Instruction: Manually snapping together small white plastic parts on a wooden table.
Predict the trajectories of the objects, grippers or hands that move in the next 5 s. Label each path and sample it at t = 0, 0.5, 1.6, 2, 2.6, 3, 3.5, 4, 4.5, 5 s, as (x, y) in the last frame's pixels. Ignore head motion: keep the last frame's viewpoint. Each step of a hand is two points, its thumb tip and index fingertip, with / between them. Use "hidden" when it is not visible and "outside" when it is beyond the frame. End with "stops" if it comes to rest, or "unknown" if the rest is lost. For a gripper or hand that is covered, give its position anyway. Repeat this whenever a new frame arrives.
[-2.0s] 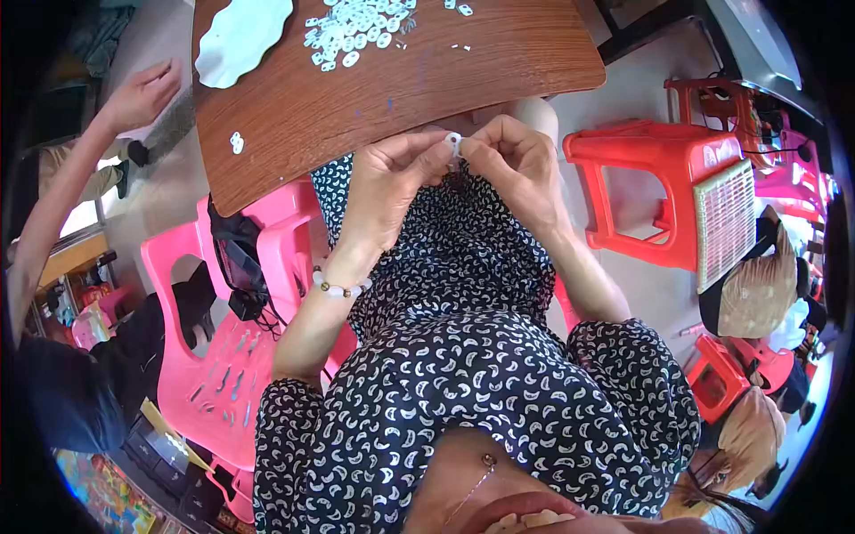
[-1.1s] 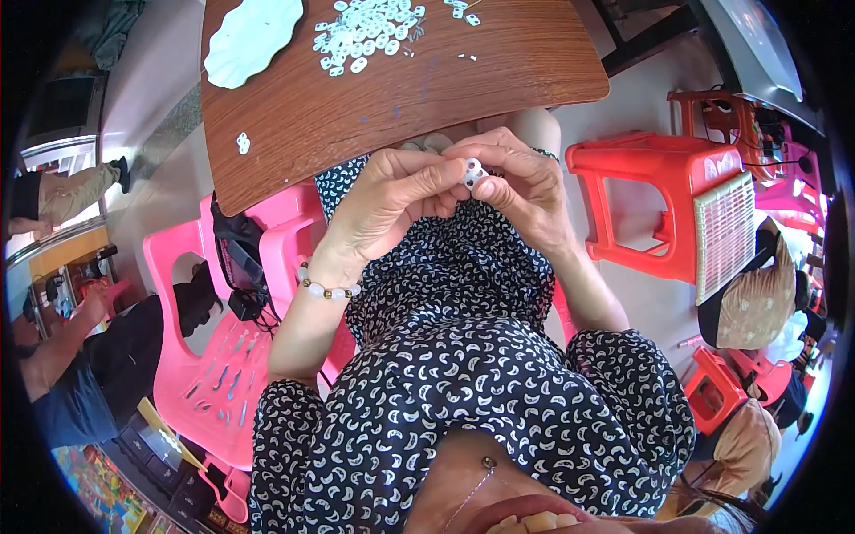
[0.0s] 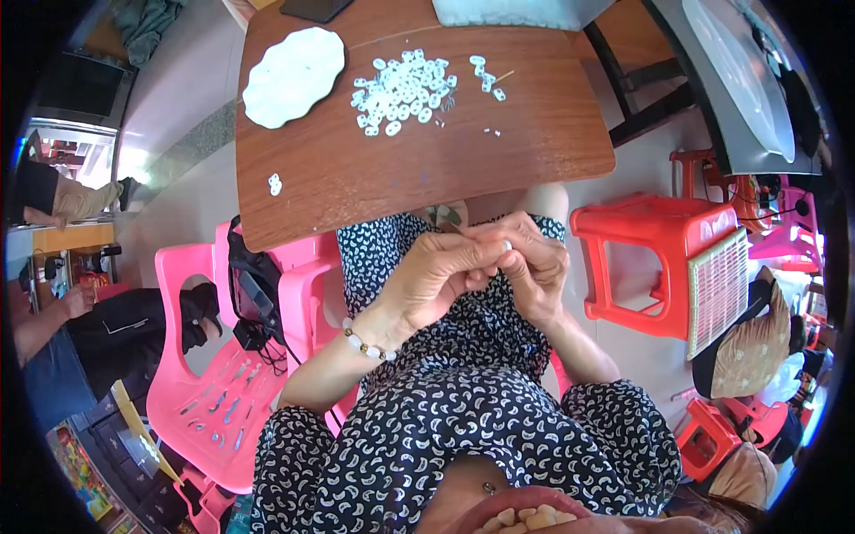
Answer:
left hand: (490, 246)/(503, 254) (457, 170)/(473, 185) (413, 175)/(431, 180) (419, 179)/(436, 184) (419, 162)/(436, 174) (418, 196)/(427, 198) (371, 191)/(384, 195) (368, 198)/(381, 206) (378, 199)/(384, 204) (389, 196)/(397, 203)
right hand: (497, 257)/(479, 231) (479, 179)/(470, 170) (483, 111)/(480, 105) (456, 118)/(464, 114) (450, 151)/(452, 143) (441, 197)/(443, 184) (406, 135)/(397, 126) (400, 123)/(403, 117) (402, 124)/(401, 114) (445, 156)/(438, 142)

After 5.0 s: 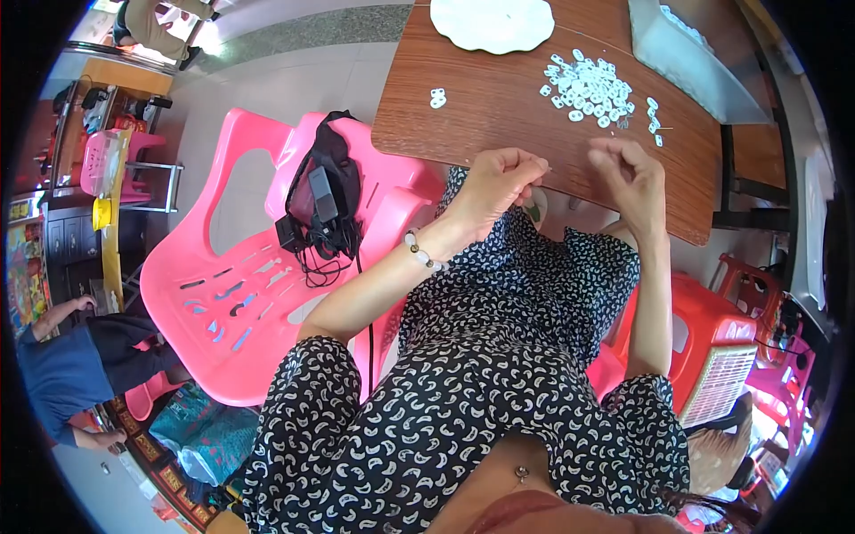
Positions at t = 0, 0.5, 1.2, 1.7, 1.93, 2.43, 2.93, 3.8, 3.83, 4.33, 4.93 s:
tiny metal spring: hidden (585, 183) (604, 206) (604, 207) (604, 210) (601, 212) (597, 209) (628, 207) (629, 208) (636, 207) (624, 207)
small white plastic insert: hidden (604, 196) (608, 210) (610, 212) (607, 212) (602, 214) (601, 213) (635, 214) (636, 214) (642, 214) (631, 214)
left hand: (545, 163)/(544, 173) (579, 178)/(578, 186) (601, 201)/(597, 204) (600, 204)/(597, 206) (602, 207)/(598, 209) (606, 212)/(602, 212) (595, 208)/(592, 208) (603, 137)/(608, 130) (609, 129)/(612, 121) (566, 47)/(565, 45) (586, 119)/(576, 103)
right hand: (598, 157)/(597, 143) (611, 198)/(604, 187) (615, 218)/(609, 216) (617, 216)/(608, 218) (613, 216)/(605, 218) (608, 220)/(601, 223) (607, 219)/(599, 221) (640, 218)/(631, 221) (641, 219)/(632, 222) (647, 218)/(638, 222) (635, 219)/(627, 223)

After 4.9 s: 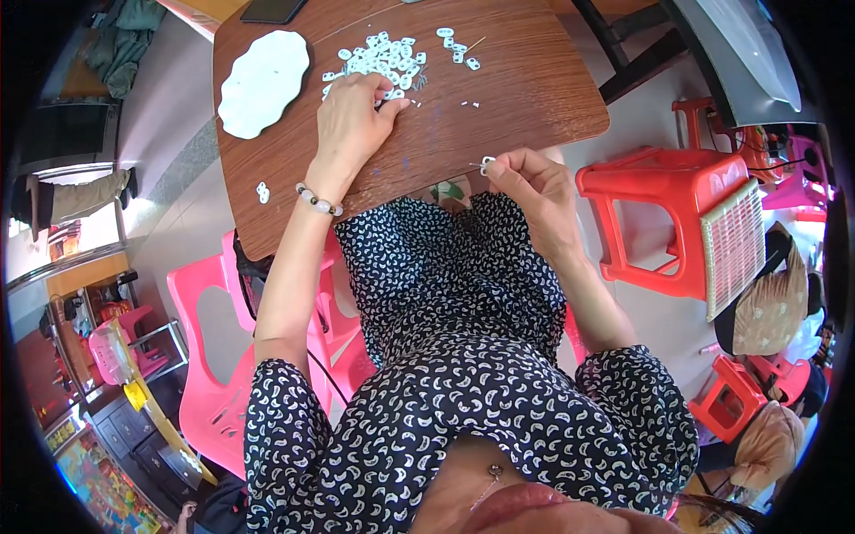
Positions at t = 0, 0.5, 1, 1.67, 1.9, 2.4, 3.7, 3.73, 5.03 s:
small white plastic insert: (488, 166) (487, 163) (489, 164) (484, 170) (483, 170) (483, 172) (476, 175) (476, 176) (469, 193)
white oval plastic shell: (395, 95) (400, 101) (442, 151) (459, 172) (459, 172) (454, 173) (465, 178) (466, 180) (458, 193)
left hand: (402, 101)/(386, 92) (401, 103)/(394, 104) (428, 147)/(441, 150) (446, 168)/(455, 171) (444, 168)/(453, 171) (442, 166)/(454, 173) (453, 172)/(460, 174) (455, 173)/(461, 176) (455, 183)/(458, 192)
right hand: (494, 167)/(491, 176) (495, 163)/(492, 172) (495, 164)/(492, 174) (491, 169)/(490, 176) (489, 169)/(489, 177) (489, 172)/(489, 179) (481, 178)/(483, 181) (480, 179)/(482, 182) (478, 191)/(479, 195)

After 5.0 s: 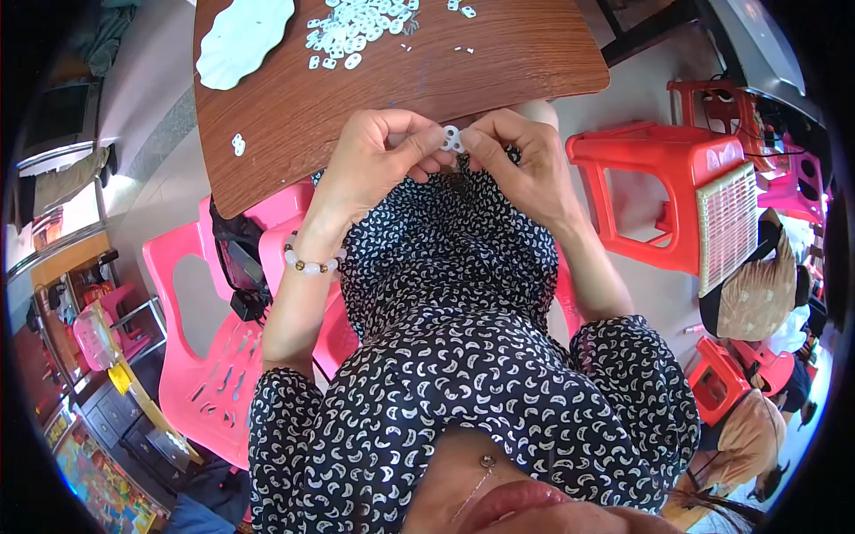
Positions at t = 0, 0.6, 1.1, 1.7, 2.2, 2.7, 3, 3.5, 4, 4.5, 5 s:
left hand: (444, 131)/(447, 142) (440, 129)/(448, 136) (442, 131)/(453, 132) (440, 132)/(449, 135) (440, 126)/(451, 127) (443, 124)/(454, 126) (444, 124)/(455, 126) (443, 126)/(454, 134) (447, 141)/(455, 153) (447, 145)/(459, 158) (438, 135)/(462, 157)
right hand: (470, 140)/(471, 146) (466, 140)/(467, 148) (466, 142)/(464, 148) (467, 140)/(463, 150) (465, 139)/(466, 147) (470, 134)/(468, 142) (470, 135)/(470, 143) (459, 148)/(463, 145) (458, 170)/(444, 128) (461, 167)/(443, 126) (473, 164)/(442, 122)

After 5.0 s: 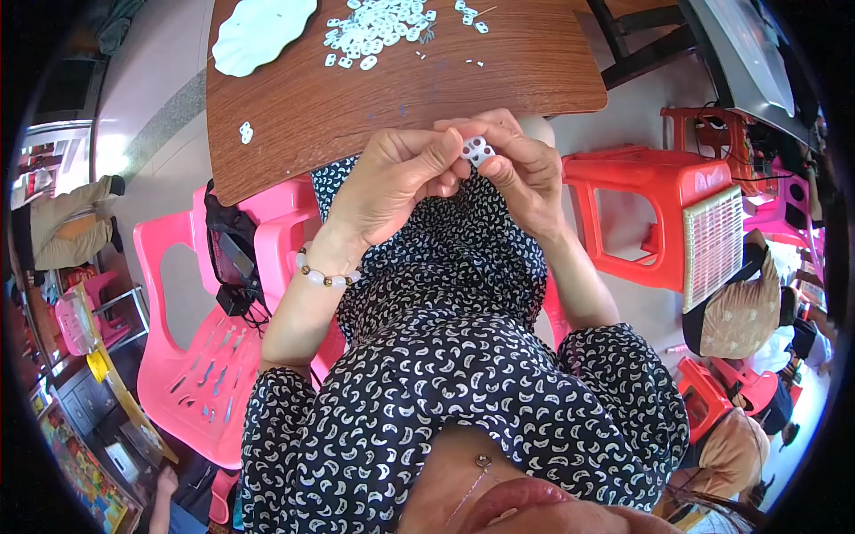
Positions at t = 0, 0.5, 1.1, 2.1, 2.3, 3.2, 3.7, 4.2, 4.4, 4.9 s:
small white plastic insert: (484, 155) (482, 153) (481, 156) (470, 136) (470, 137) (475, 145) (486, 158) (493, 161) (499, 154) (486, 129)
white oval plastic shell: (474, 150) (474, 148) (471, 151) (462, 134) (462, 135) (467, 140) (480, 155) (488, 158) (494, 150) (482, 127)
left hand: (453, 136)/(472, 159) (463, 139)/(467, 168) (454, 139)/(467, 164) (447, 127)/(464, 136) (450, 129)/(465, 136) (452, 135)/(467, 148) (463, 147)/(477, 167) (469, 154)/(483, 169) (478, 152)/(490, 166) (461, 120)/(481, 142)
right hand: (483, 165)/(456, 126) (478, 167)/(453, 123) (479, 169)/(453, 131) (475, 141)/(472, 143) (476, 143)/(474, 144) (470, 151)/(485, 137) (490, 165)/(447, 134) (492, 169)/(461, 141) (498, 167)/(466, 139) (508, 127)/(460, 112)

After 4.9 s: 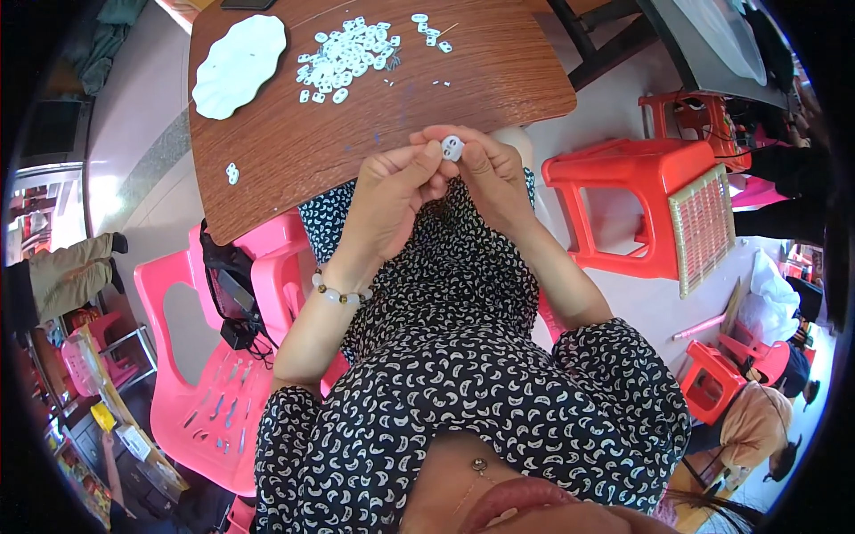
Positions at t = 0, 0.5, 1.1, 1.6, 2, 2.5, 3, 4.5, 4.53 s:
small white plastic insert: (445, 47) (445, 47) (445, 47) (445, 47) (445, 47) (452, 41) hidden (450, 124) (452, 123)
left hand: (430, 144)/(453, 162) (433, 137)/(450, 161) (425, 135)/(440, 157) (342, 108)/(353, 118) (356, 106)/(365, 115) (354, 108)/(362, 118) (355, 108)/(364, 117) (387, 127)/(395, 126) (386, 128)/(395, 127)
right hand: (475, 145)/(430, 135) (473, 136)/(428, 129) (448, 144)/(428, 130) outside outside (466, 43)/(466, 35) (468, 41)/(472, 36) (441, 128)/(442, 126) (445, 125)/(447, 126)

